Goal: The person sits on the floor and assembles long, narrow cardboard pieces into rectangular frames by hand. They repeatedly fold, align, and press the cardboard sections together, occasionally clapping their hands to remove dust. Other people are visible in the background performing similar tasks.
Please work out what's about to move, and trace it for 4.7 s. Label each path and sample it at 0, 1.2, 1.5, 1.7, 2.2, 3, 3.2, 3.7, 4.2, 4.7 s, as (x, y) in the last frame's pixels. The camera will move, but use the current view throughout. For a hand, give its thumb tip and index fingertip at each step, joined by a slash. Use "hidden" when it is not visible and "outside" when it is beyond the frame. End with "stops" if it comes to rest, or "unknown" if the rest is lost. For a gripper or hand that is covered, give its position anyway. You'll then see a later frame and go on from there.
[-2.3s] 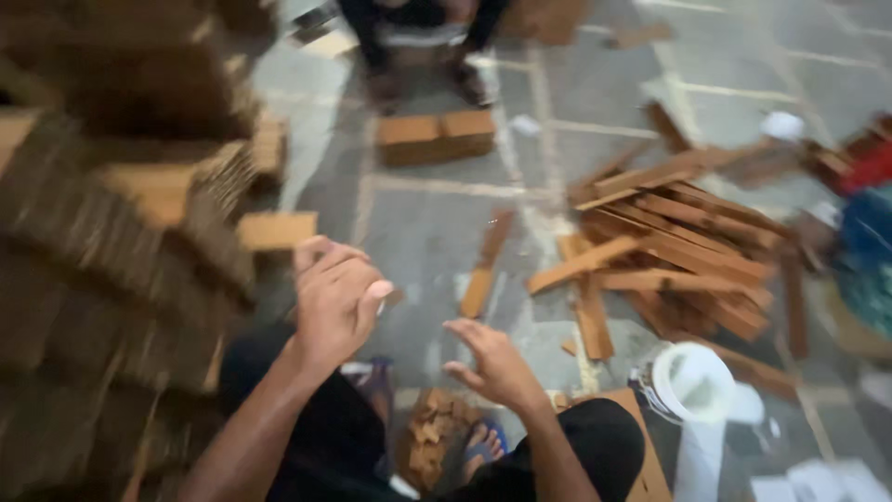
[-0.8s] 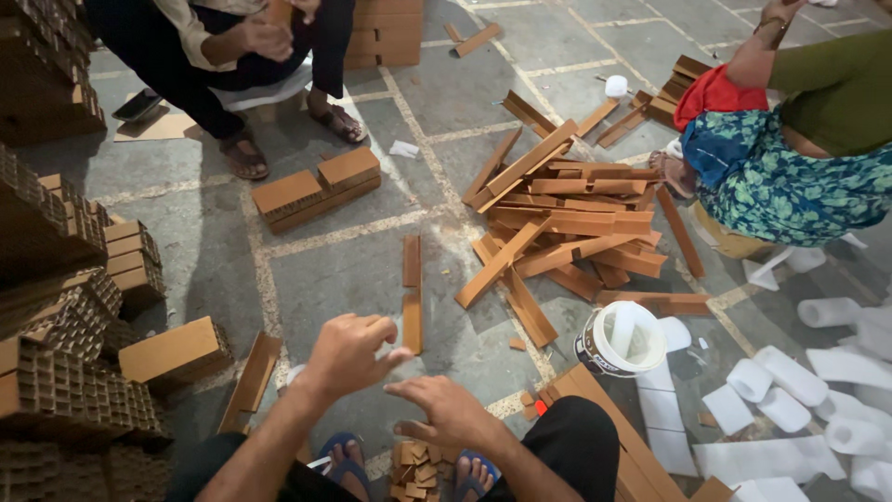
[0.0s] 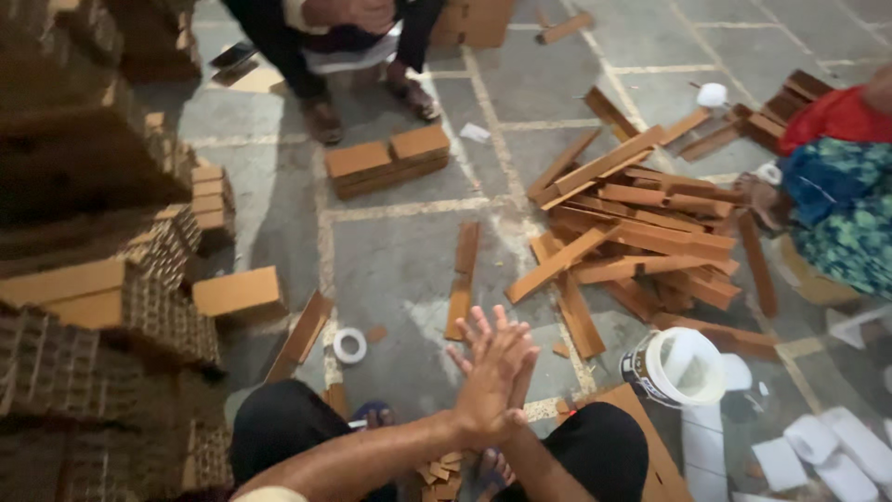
notched honeycomb cardboard block: hidden hidden hidden hidden hidden hidden hidden (24, 317) (24, 317) (4, 330)
left hand: (520, 417)/(528, 341) (477, 298)/(463, 250) (506, 365)/(503, 306) (485, 350)/(477, 281) (467, 329)/(458, 264) (460, 333)/(454, 292) (446, 306)/(465, 273) (171, 251)/(183, 284) (125, 272)/(163, 304) (108, 283)/(148, 322)
right hand: (537, 355)/(504, 313) (510, 340)/(467, 291) (527, 321)/(494, 270) (516, 347)/(475, 296) (524, 361)/(469, 305) (491, 369)/(472, 302) (457, 324)/(459, 293) (426, 368)/(416, 326) (418, 388)/(408, 346) (418, 395)/(408, 354)

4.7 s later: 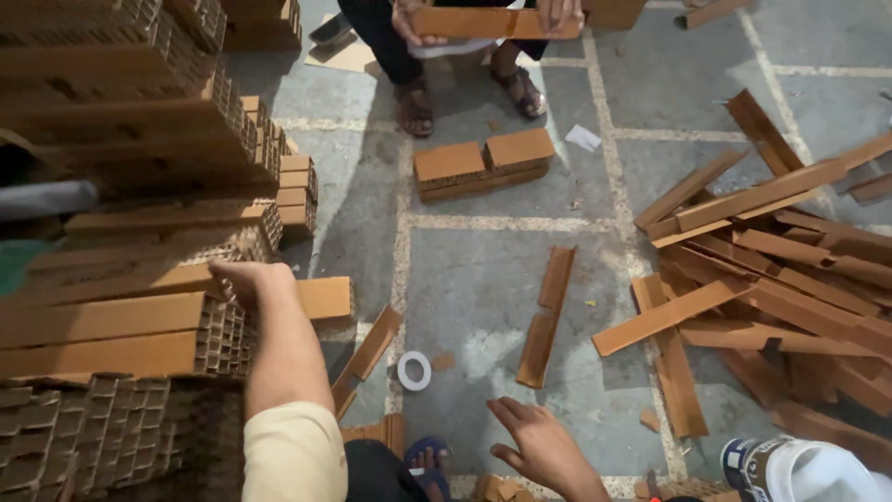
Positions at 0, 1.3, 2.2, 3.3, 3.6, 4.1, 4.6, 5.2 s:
notched honeycomb cardboard block: (123, 283) (569, 288) (559, 481) (544, 457) stops
notched cardboard angle strip: (546, 315) (546, 315) (546, 315) (546, 315) (562, 315) (562, 317) (572, 330) (601, 350)
left hand: (209, 258)/(242, 294) (548, 415)/(557, 406) (572, 463)/(574, 409) (594, 379)/(587, 304) (591, 364)/(575, 290) (588, 364)/(569, 289) (584, 352)/(563, 283) (594, 401)/(586, 374)
right hand: (496, 451)/(491, 398) (615, 388)/(630, 351) outside/(575, 449) (532, 361)/(550, 355) (560, 364)/(545, 361) (522, 364)/(555, 360) (566, 361)/(566, 371) (582, 486)/(584, 433)

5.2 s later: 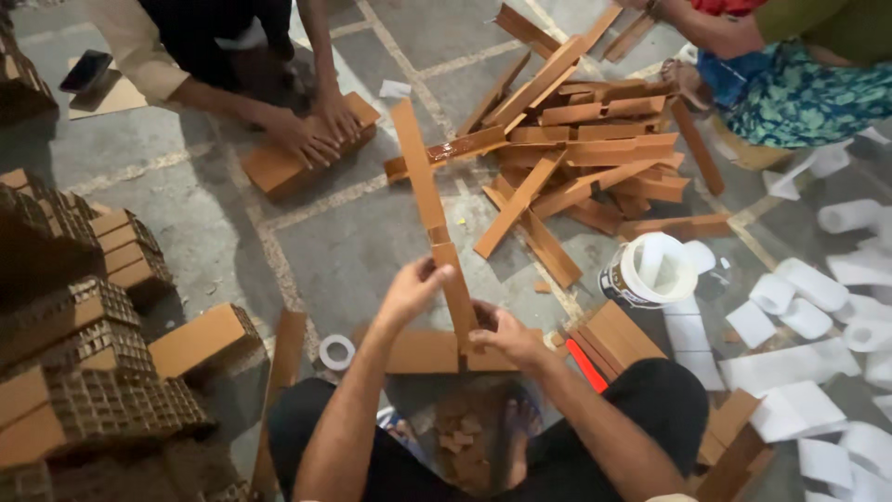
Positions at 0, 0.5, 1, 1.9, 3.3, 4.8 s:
notched cardboard angle strip: (433, 227) (451, 253) (456, 257) (447, 255) (529, 327) (475, 336)
left hand: (448, 269)/(439, 258) (488, 325)/(480, 306) (477, 336)/(476, 313) (482, 335)/(484, 324) (504, 382)/(514, 347) (494, 344)/(490, 325)
right hand: (469, 337)/(459, 303) (481, 367)/(473, 331) (482, 377)/(471, 332) (478, 363)/(474, 348) (518, 358)/(529, 307) (473, 351)/(470, 327)

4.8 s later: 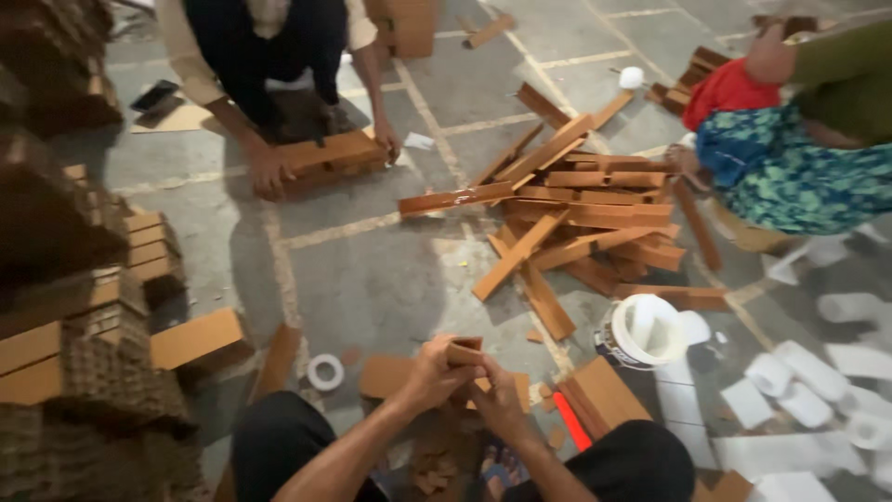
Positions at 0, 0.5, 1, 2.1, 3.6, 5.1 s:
notched cardboard angle strip: (464, 363) (457, 361) (456, 364) (442, 295) (480, 328) (435, 365)
left hand: (480, 370)/(478, 353) (465, 351)/(470, 341) (464, 344)/(467, 334) (471, 372)/(464, 358) (467, 369)/(482, 345) (410, 380)/(420, 353)
right hand: (462, 380)/(462, 357) (457, 393)/(452, 371) (458, 385)/(455, 377) (470, 399)/(481, 347) (490, 400)/(464, 387) (471, 396)/(468, 352)

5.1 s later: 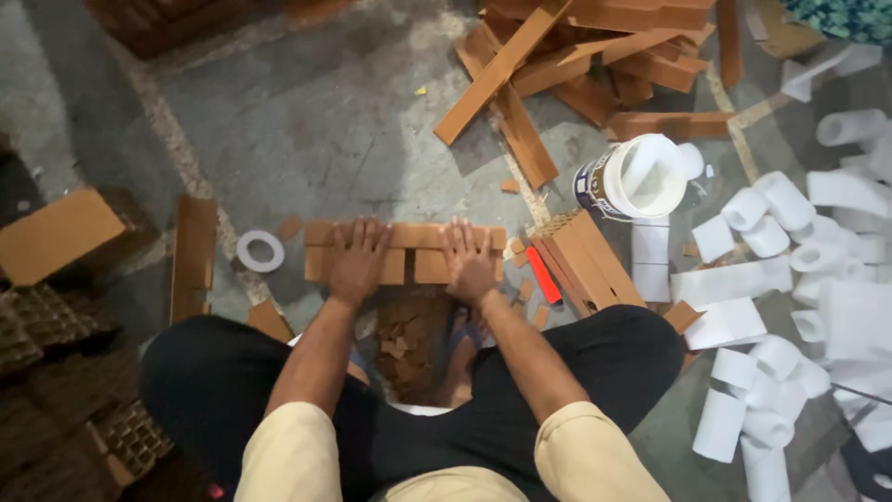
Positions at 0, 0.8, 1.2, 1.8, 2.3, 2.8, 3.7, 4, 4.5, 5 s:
notched honeycomb cardboard block: (404, 265) (404, 265) (404, 265) (428, 253) (423, 272) (428, 275) (419, 293) (420, 279) (425, 273) (425, 273)
notched cardboard angle strip: (404, 236) (407, 241) (409, 249) (427, 227) (424, 250) (428, 252) (419, 270) (422, 258) stops
left hand: (376, 253)/(386, 223) (380, 254)/(390, 227) (383, 263)/(395, 237) (338, 200)/(309, 192) (334, 227)/(312, 223) (337, 230)/(303, 212) (410, 303)/(414, 253) (414, 297)/(418, 246) (411, 291)/(415, 244) (414, 289)/(418, 244)
right hand: (447, 268)/(444, 222) (451, 274)/(446, 229) (452, 267)/(448, 247) (516, 215)/(535, 212) (512, 233)/(520, 242) (518, 231)/(518, 233) (515, 247)/(517, 243) (527, 243)/(531, 232) (422, 221)/(428, 202) (420, 228)/(428, 211)

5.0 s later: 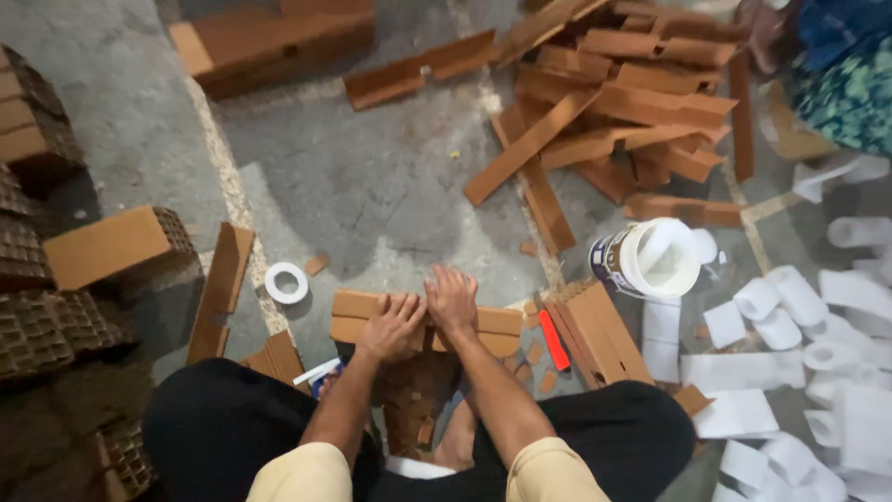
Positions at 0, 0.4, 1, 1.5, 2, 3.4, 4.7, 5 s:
notched cardboard angle strip: (426, 312) (427, 302) (432, 296) stops
left hand: (416, 343)/(424, 299) (415, 341)/(423, 289) (419, 335)/(427, 282) (425, 326)/(424, 278) (398, 306)/(397, 263) (689, 353)/outside (516, 250)/(520, 193) (411, 340)/(426, 278)
right hand: (428, 283)/(437, 267) (445, 349)/(461, 292) (454, 335)/(443, 288) stops

